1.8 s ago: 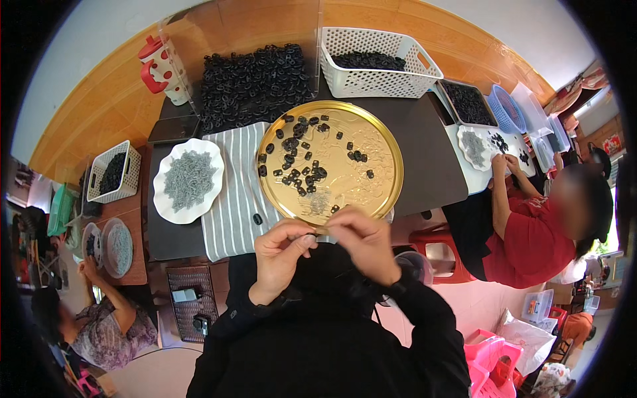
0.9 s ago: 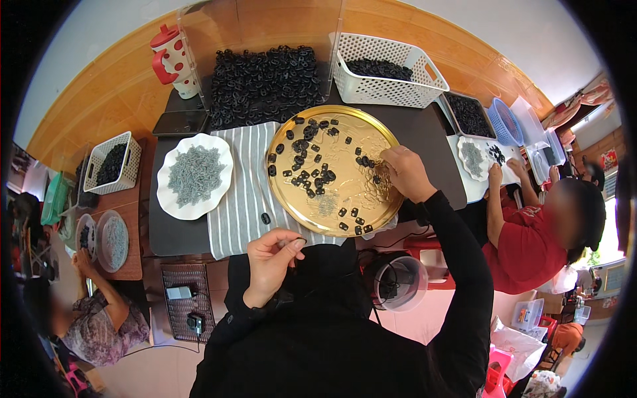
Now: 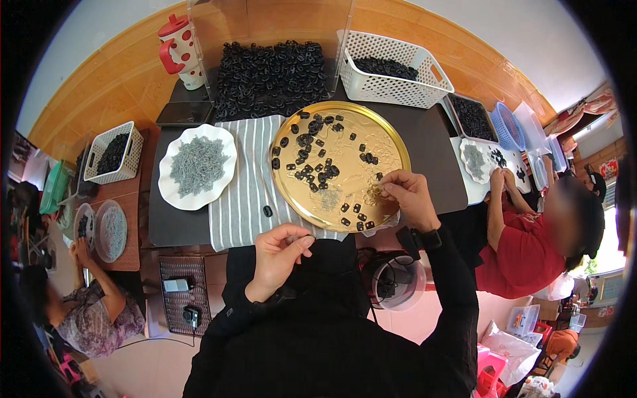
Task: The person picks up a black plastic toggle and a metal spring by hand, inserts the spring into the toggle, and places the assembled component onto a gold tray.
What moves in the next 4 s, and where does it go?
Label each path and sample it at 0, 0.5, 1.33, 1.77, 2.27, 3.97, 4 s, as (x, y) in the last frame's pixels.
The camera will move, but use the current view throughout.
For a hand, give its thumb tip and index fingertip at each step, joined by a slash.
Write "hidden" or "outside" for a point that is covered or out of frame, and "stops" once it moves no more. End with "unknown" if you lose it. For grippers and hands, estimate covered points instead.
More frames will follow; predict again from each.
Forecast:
left hand: (310, 239)/(311, 234) (338, 222)/(342, 214) (335, 215)/(340, 211) (334, 215)/(338, 212) (334, 218)/(339, 219) (331, 210)/(336, 217) (332, 212)/(337, 219)
right hand: (386, 185)/(382, 185) (352, 205)/(348, 203) (345, 209)/(347, 208) (346, 212)/(346, 206) (351, 225)/(348, 211) (366, 209)/(365, 204) (363, 211)/(362, 205)

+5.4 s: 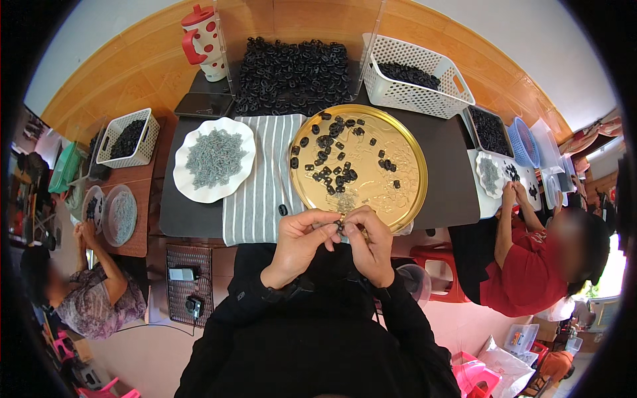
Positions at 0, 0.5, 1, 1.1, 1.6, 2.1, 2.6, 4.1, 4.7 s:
black oval toggle shell: (283, 210) (283, 210) (283, 210) (283, 210) (293, 210) (304, 210) (300, 220) (296, 226) (299, 230)
small black toggle insert: (339, 227) (336, 234) (272, 216) (258, 215) (260, 218) (285, 227) (289, 229) (293, 231) (298, 234)
left hand: (333, 226)/(340, 216) (330, 231)/(337, 223) (269, 220)/(271, 208) (256, 218)/(258, 207) (257, 222)/(259, 209) (281, 230)/(283, 217) (286, 232)/(288, 217) (291, 237)/(292, 216) (295, 241)/(296, 222)
right hand: (350, 225)/(351, 224) (344, 227)/(344, 227) (347, 220)/(345, 215) (328, 220)/(325, 215) (296, 223)/(294, 210) (309, 215)/(306, 208) (307, 222)/(304, 214) (299, 238)/(298, 217) (309, 235)/(304, 222)

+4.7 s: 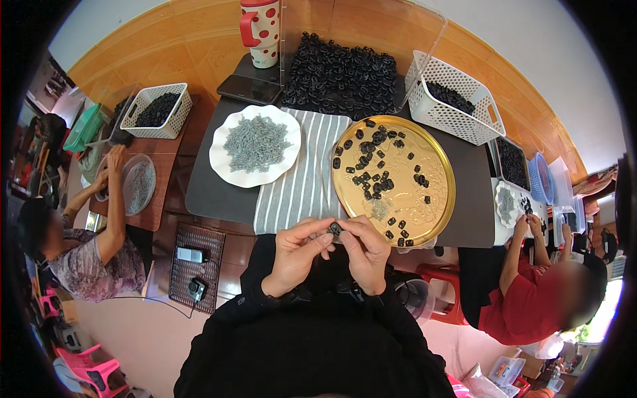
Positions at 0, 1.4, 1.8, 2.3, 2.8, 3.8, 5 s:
small black toggle insert: hidden hidden hidden hidden hidden (416, 184) (360, 242)
left hand: (328, 239)/(333, 220) (329, 237)/(331, 217) (330, 242)/(336, 224) (335, 244)/(339, 231) (332, 240)/(337, 223) (335, 243)/(341, 231) (353, 241)/(363, 232)
right hand: (342, 235)/(341, 221) (339, 239)/(341, 221) (339, 241)/(341, 224) (341, 244)/(345, 229) (451, 150)/(447, 148) (414, 190)/(414, 183) (377, 245)/(375, 240)

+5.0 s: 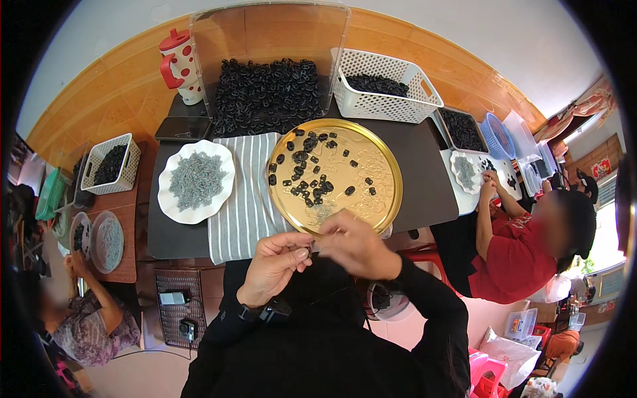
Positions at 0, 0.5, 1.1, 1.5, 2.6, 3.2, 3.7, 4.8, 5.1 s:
small black toggle insert: (311, 250) (291, 245) (293, 240) (298, 244) stops
black oval toggle shell: (349, 190) (349, 190) (349, 190) (349, 190) (349, 190) (349, 190) (349, 190) (308, 236) (301, 237)
left hand: (303, 251)/(312, 240) (287, 247)/(291, 234) (289, 243)/(292, 230) (294, 248)/(297, 235) (293, 250)/(296, 237) (293, 250)/(297, 240) (292, 253)/(297, 238) (291, 247)/(296, 232) (290, 249)/(295, 233)
right hand: (327, 249)/(323, 245) (369, 171)/(369, 168) (337, 215)/(338, 214) (307, 240)/(303, 239) (304, 244)/(300, 245) (304, 245)/(307, 247) (317, 246)/(314, 234) (314, 237)/(310, 227) (309, 238)/(303, 228)

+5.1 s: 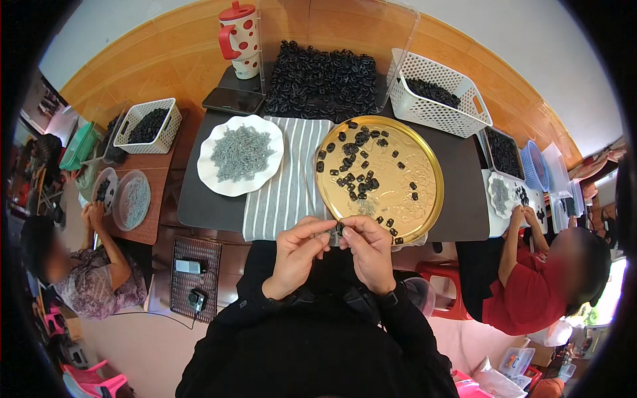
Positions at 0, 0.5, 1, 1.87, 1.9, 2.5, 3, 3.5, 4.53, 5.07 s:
right hand: (347, 231)/(343, 220) (344, 233)/(340, 223) (342, 236)/(339, 225) (340, 241)/(338, 226) (341, 240)/(338, 227) (345, 235)/(342, 229) (341, 243)/(343, 226) (339, 246)/(341, 230) (337, 240)/(337, 228) (453, 116)/(449, 115)

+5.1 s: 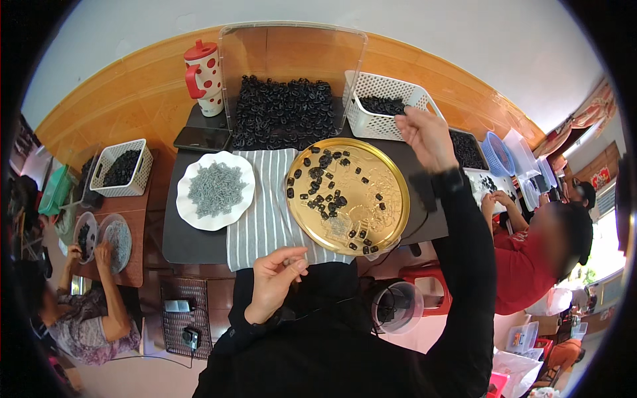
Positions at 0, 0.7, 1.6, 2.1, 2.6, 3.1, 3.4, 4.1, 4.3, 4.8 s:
small black toggle insert: hidden (333, 185) (327, 264) (317, 269) (315, 269) (317, 257) (319, 258) (318, 260) (319, 260) (311, 256)
left hand: (304, 264)/(306, 250) (306, 267)/(309, 257) (322, 268)/(327, 260) (313, 266)/(318, 262) (310, 266)/(315, 261) (312, 259)/(317, 252) (314, 261)/(319, 253) (314, 263)/(318, 254) (315, 262)/(319, 252) (307, 259)/(311, 249)
right hand: (404, 126)/(401, 126) (341, 187)/(334, 183) (333, 267)/(333, 263) (353, 246)/(349, 239) (342, 251)/(335, 245) (335, 253)/(332, 249) (328, 255)/(325, 251) (325, 256)/(324, 256) (324, 257)/(324, 257) (369, 230)/(369, 227)

